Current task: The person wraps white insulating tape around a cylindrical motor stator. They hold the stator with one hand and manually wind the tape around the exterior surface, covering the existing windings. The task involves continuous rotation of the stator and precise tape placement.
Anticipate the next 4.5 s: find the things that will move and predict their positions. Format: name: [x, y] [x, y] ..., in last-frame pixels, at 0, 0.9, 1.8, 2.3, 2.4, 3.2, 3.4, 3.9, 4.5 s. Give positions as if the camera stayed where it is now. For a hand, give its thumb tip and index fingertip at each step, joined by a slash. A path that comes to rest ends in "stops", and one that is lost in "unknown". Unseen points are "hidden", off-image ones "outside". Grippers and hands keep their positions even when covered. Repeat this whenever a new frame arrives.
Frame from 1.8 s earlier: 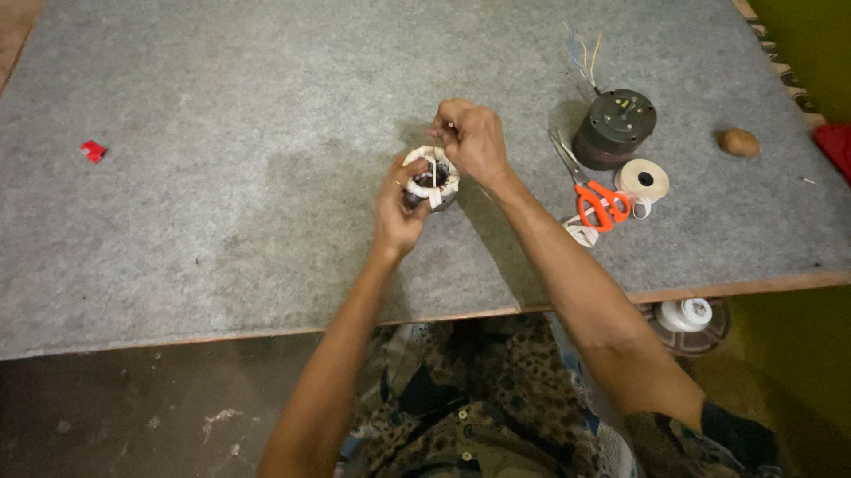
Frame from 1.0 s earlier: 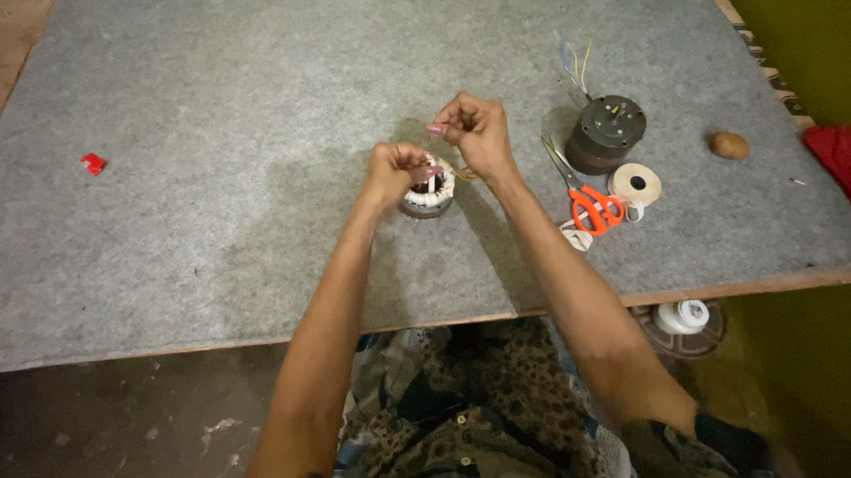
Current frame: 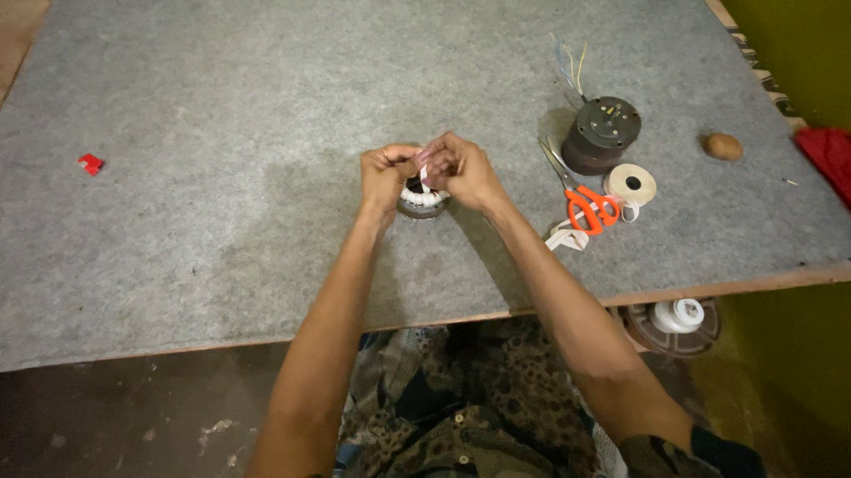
left hand: [421, 155]/[424, 150] [421, 155]/[424, 152] [422, 156]/[426, 154] [424, 158]/[415, 127] [448, 205]/[408, 128] [446, 211]/[417, 157] stops
right hand: [430, 181]/[427, 155] [432, 179]/[424, 162] [422, 184]/[423, 165] [423, 175]/[423, 174] [428, 173]/[422, 172] [424, 148]/[425, 157] [424, 147]/[425, 156] [429, 148]/[430, 157] [431, 141]/[437, 152]

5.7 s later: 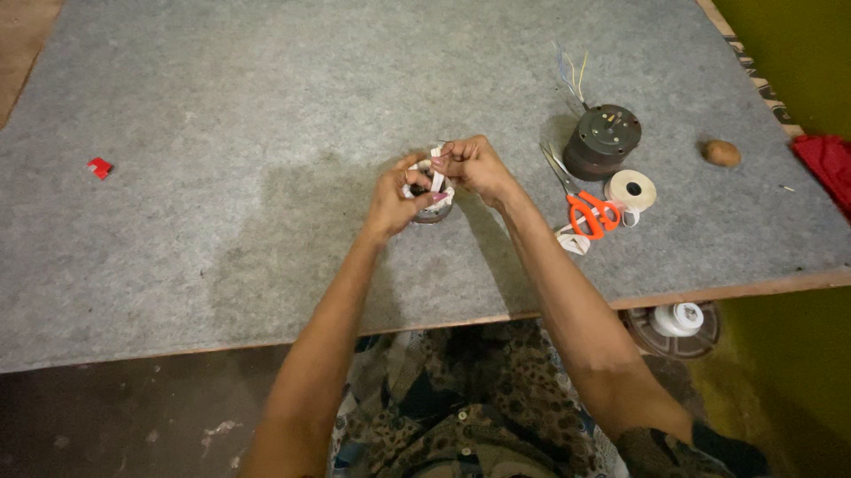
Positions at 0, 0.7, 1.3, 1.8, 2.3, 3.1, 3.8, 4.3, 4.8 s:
white insulating tape strip: [437, 174] [445, 189] [442, 192] [441, 191] [440, 190] [438, 193] [439, 188] [439, 204] [434, 204]
right hand: [434, 162]/[438, 169] [486, 181]/[490, 172] [441, 212]/[457, 195] [439, 209]/[456, 193] [440, 210]/[457, 193] [435, 188]/[439, 193] [455, 181]/[450, 181] [453, 219]/[452, 211] [457, 204]/[462, 191]

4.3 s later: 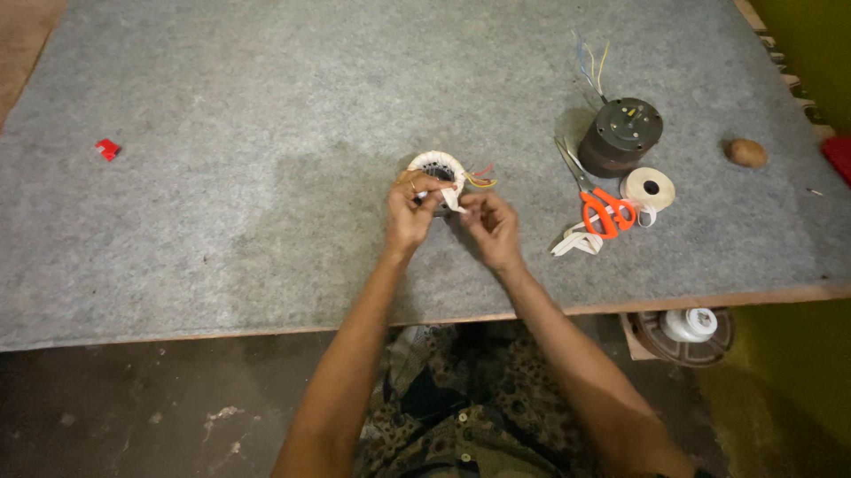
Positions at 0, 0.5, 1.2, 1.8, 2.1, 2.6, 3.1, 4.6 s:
right hand: [465, 214]/[464, 206] [470, 199]/[476, 185] [470, 181]/[471, 185] [447, 221]/[452, 213] [449, 212]/[456, 214] [473, 205]/[478, 210] [471, 195]/[467, 183] [475, 198]/[474, 196]

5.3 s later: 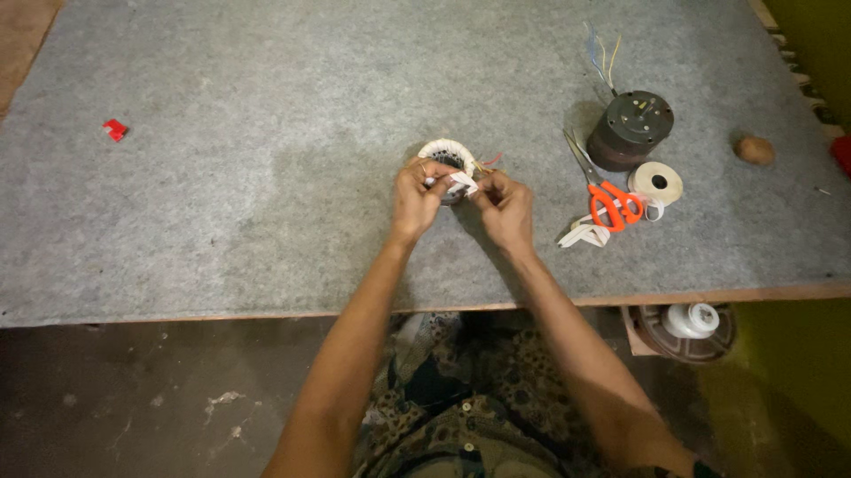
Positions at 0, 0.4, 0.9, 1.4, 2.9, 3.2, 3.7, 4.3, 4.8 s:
white insulating tape strip: [464, 181] [465, 178] [466, 177] [463, 180] [450, 196] stops
left hand: [451, 180]/[454, 172] [452, 177]/[454, 170] [450, 179]/[453, 171] [452, 180]/[454, 174] [448, 198]/[450, 187] [447, 198]/[450, 191] [446, 197]/[450, 187] stops
right hand: [475, 193]/[478, 194] [473, 194]/[477, 195] [478, 189]/[479, 189] [467, 193]/[469, 194] [455, 199]/[465, 196] [464, 207]/[474, 198] [454, 174]/[448, 167] stops

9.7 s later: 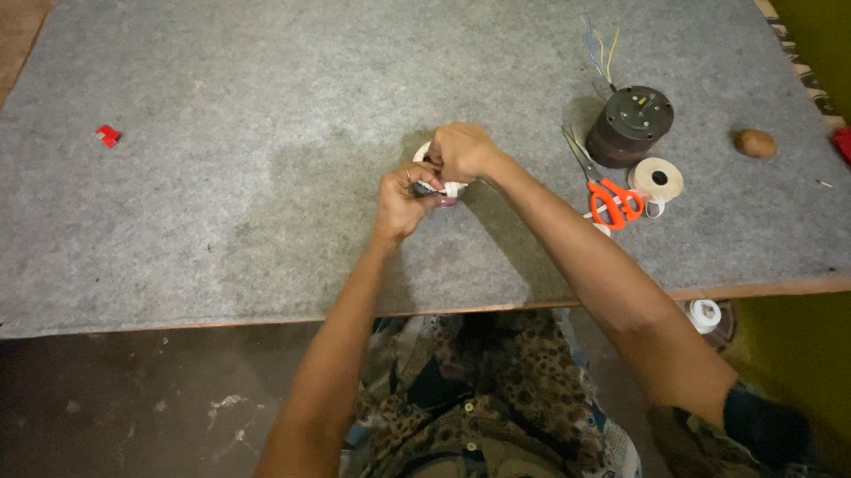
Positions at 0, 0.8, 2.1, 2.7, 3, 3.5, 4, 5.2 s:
left hand: [447, 200]/[440, 187] [436, 202]/[436, 191] [439, 201]/[439, 190] [439, 201]/[438, 193] [447, 200]/[438, 192] [462, 211]/[412, 145] [470, 190]/[416, 146] [471, 192]/[420, 148]
right hand: [445, 175]/[448, 170] [439, 173]/[444, 167] [438, 169]/[445, 167] [426, 172]/[444, 166] [434, 174]/[442, 164] [455, 171]/[448, 166] [444, 174]/[442, 170] [442, 160]/[446, 160]

